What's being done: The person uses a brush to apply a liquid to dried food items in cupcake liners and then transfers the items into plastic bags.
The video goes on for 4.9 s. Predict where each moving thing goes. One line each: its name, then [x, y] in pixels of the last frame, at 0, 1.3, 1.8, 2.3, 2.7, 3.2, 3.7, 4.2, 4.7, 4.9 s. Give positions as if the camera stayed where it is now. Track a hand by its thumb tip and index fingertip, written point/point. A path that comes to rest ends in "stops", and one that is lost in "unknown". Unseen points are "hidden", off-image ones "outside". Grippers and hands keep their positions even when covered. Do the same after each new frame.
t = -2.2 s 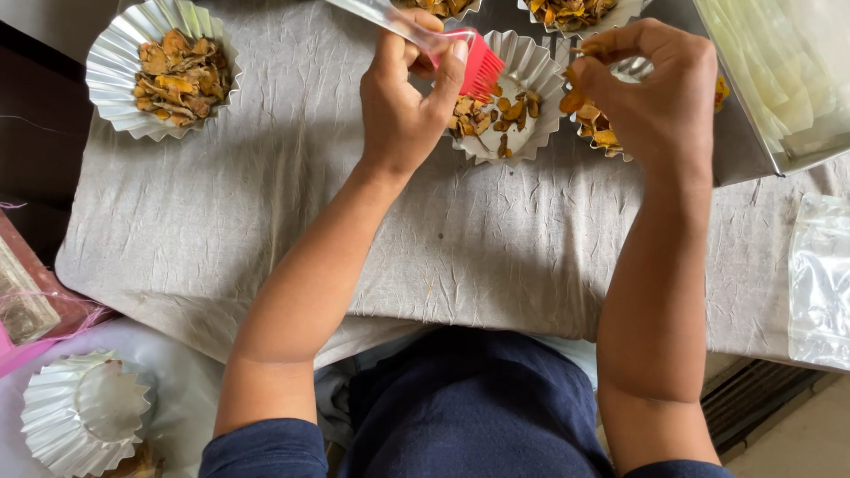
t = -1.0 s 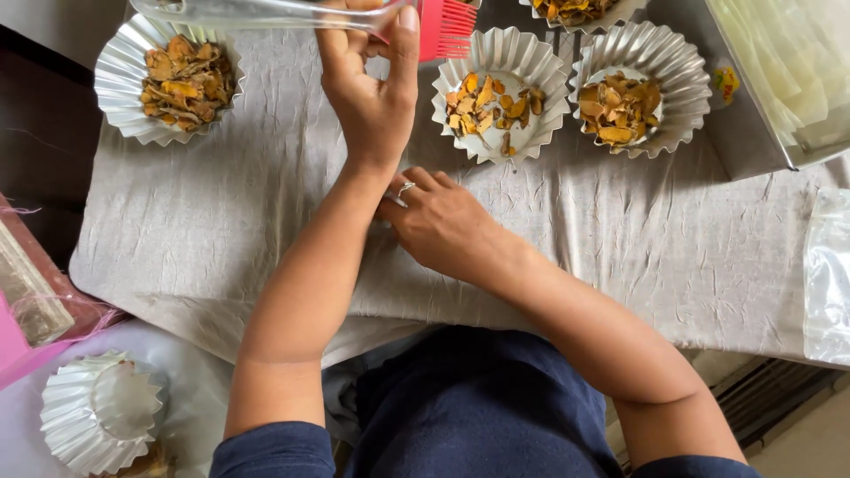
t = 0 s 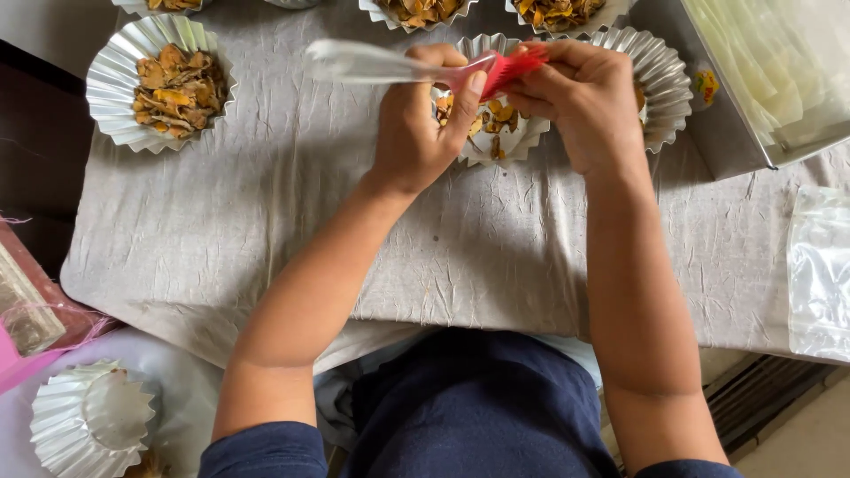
red silicone brush with clear handle: [428, 72] [360, 54] [363, 38] [387, 30] [404, 33] [406, 32] [379, 46] [361, 37] [374, 31] [377, 32]
left hand: [477, 82]/[467, 73] [439, 58]/[417, 46] [434, 55]/[419, 39] [439, 53]/[429, 35] [438, 52]/[429, 38] [439, 51]/[427, 36] [449, 62]/[430, 48] [432, 48]/[410, 39] [428, 47]/[413, 30] [425, 46]/[410, 29]
right hand: [517, 62]/[513, 55] [508, 71]/[502, 66] [609, 75]/[607, 59] [494, 139]/[497, 103] [472, 120]/[464, 105] [479, 110]/[469, 108] [513, 61]/[501, 47] [582, 38]/[573, 23] [494, 108]/[493, 75] [447, 132]/[458, 79]

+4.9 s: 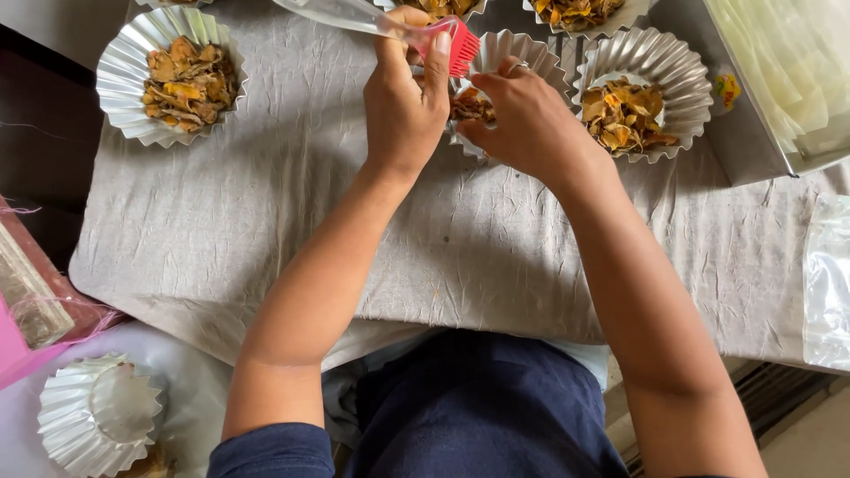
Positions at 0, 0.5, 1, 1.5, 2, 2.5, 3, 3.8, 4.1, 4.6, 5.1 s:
red silicone brush with clear handle: [390, 28] [405, 25] [383, 37] [396, 32] [460, 52] [422, 34] [408, 28] [412, 30] [411, 27] [397, 35] [401, 29]
left hand: [439, 43]/[424, 25] [444, 39]/[433, 27] [454, 54]/[433, 36] [450, 45]/[431, 37] [501, 89]/[491, 77] [469, 58]/[460, 41] [434, 37]/[423, 19] [438, 35]/[422, 20] [438, 34]/[422, 20] [462, 53]/[443, 38] [443, 38]/[429, 29]
right hand: [458, 130]/[470, 77] [481, 116]/[482, 112] [529, 65]/[519, 60] [617, 86]/[622, 64] [568, 86]/[578, 59] [546, 84]/[533, 72] [479, 121]/[470, 75] [494, 95]/[489, 100] [498, 90]/[488, 88] [522, 65]/[520, 62] [622, 79]/[621, 54]

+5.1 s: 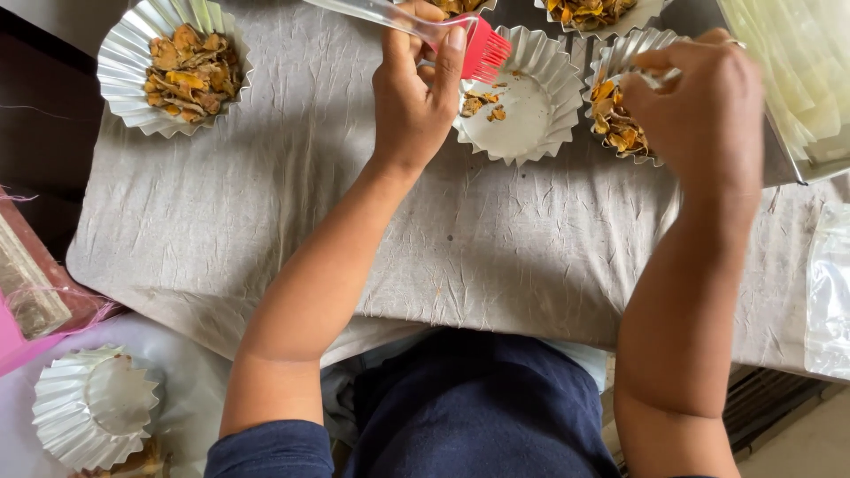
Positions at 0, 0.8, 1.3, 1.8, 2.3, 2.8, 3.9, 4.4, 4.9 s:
left hand: [458, 35]/[443, 26] [448, 33]/[431, 18] [449, 30]/[432, 9] [451, 35]/[433, 25] [448, 31]/[429, 20] [448, 30]/[432, 27] [469, 51]/[452, 30] [454, 38]/[441, 20] [446, 35]/[432, 25]
right hand: [635, 83]/[636, 57] [489, 107]/[497, 111] [522, 92]/[510, 93] [497, 110]/[495, 105] [497, 97]/[485, 72] [479, 98]/[485, 98] [517, 60]/[519, 73] [660, 86]/[656, 96] [513, 105]/[524, 118]

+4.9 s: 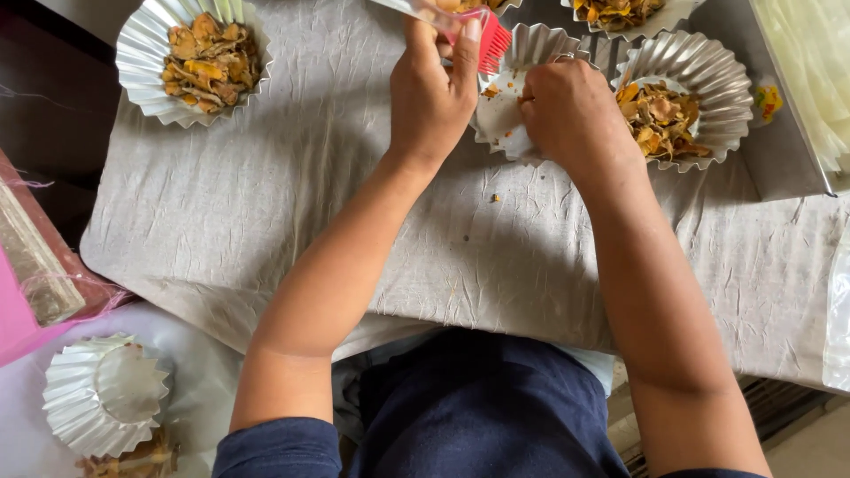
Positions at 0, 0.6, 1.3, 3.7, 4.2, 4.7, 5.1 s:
red silicone brush with clear handle: [441, 19] [445, 18] [426, 16] outside stops
fluted metal cupcake mold: [529, 92] [529, 92] [529, 92] hidden hidden hidden outside
fluted metal cupcake mold with dried slices: [681, 101] [681, 101] [681, 101] [681, 101] [681, 101] [681, 101] [660, 101]
clear plastic bag: [838, 313] [838, 313] [838, 313] outside [765, 397] [616, 21] outside
left hand: [474, 31]/[459, 21] [470, 25]/[455, 19] [477, 29]/[457, 0] [784, 403]/outside [756, 431]/[729, 426] [488, 43]/[489, 69] [395, 0]/[413, 5]
right hand: [534, 104]/[545, 119] [488, 100]/[489, 97] [539, 42]/[536, 47] unknown

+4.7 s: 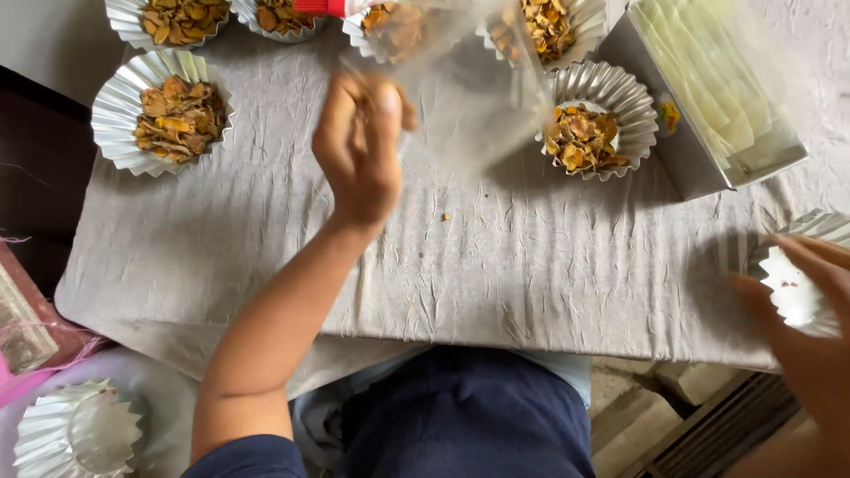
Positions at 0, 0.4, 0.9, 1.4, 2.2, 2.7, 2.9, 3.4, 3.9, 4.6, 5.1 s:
fluted metal cupcake mold with dried slices: [595, 119] [564, 132] [433, 123] [433, 123] [433, 123] [433, 123] [433, 123] [455, 133] [456, 139] [466, 141] [466, 141]
clear plastic bag: [465, 82] [379, 62] [416, 62] [533, 138] [517, 165] [510, 167] [527, 151] [552, 126] [543, 129] [537, 131] [554, 140]
left hand: [388, 101]/[397, 120] [311, 74]/[330, 75] [346, 87]/[362, 83] [507, 197]/[518, 154] [471, 185]/[508, 146] [477, 165]/[493, 148] [478, 164]/[470, 144] [478, 193]/[485, 176] [451, 167]/[468, 126] [477, 176]/[467, 149] [463, 161]/[457, 146]

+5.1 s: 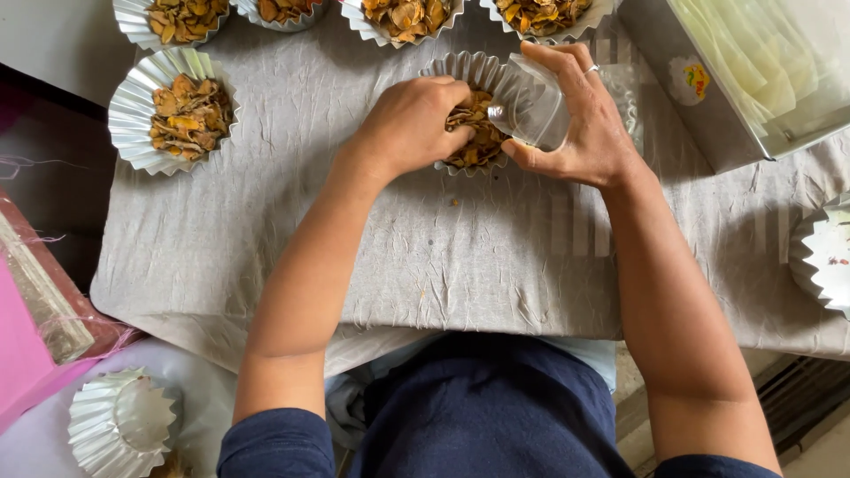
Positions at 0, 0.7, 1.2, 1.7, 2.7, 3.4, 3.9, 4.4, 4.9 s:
fluted metal cupcake mold with dried slices: [470, 113] [470, 113] [470, 113] [470, 113] [462, 108] [450, 126] stops
clear plastic bag: [555, 104] [578, 102] [571, 100] [551, 91] [564, 84] [560, 92] [564, 101] [559, 103] [543, 104]
left hand: [468, 134]/[461, 119] [484, 115]/[464, 115] [493, 108]/[496, 61] [468, 77]/[481, 51] [480, 157]/[483, 110] [468, 117]/[475, 95] [490, 107]/[496, 63] [483, 108]/[499, 65] [486, 90]/[508, 68]
right hand: [508, 146]/[524, 47] [495, 153]/[522, 42] [481, 158]/[523, 37] [494, 140]/[540, 27] [515, 130]/[557, 13] [505, 149]/[541, 29] [487, 159]/[523, 36] [476, 156]/[517, 40] [479, 150]/[529, 26]

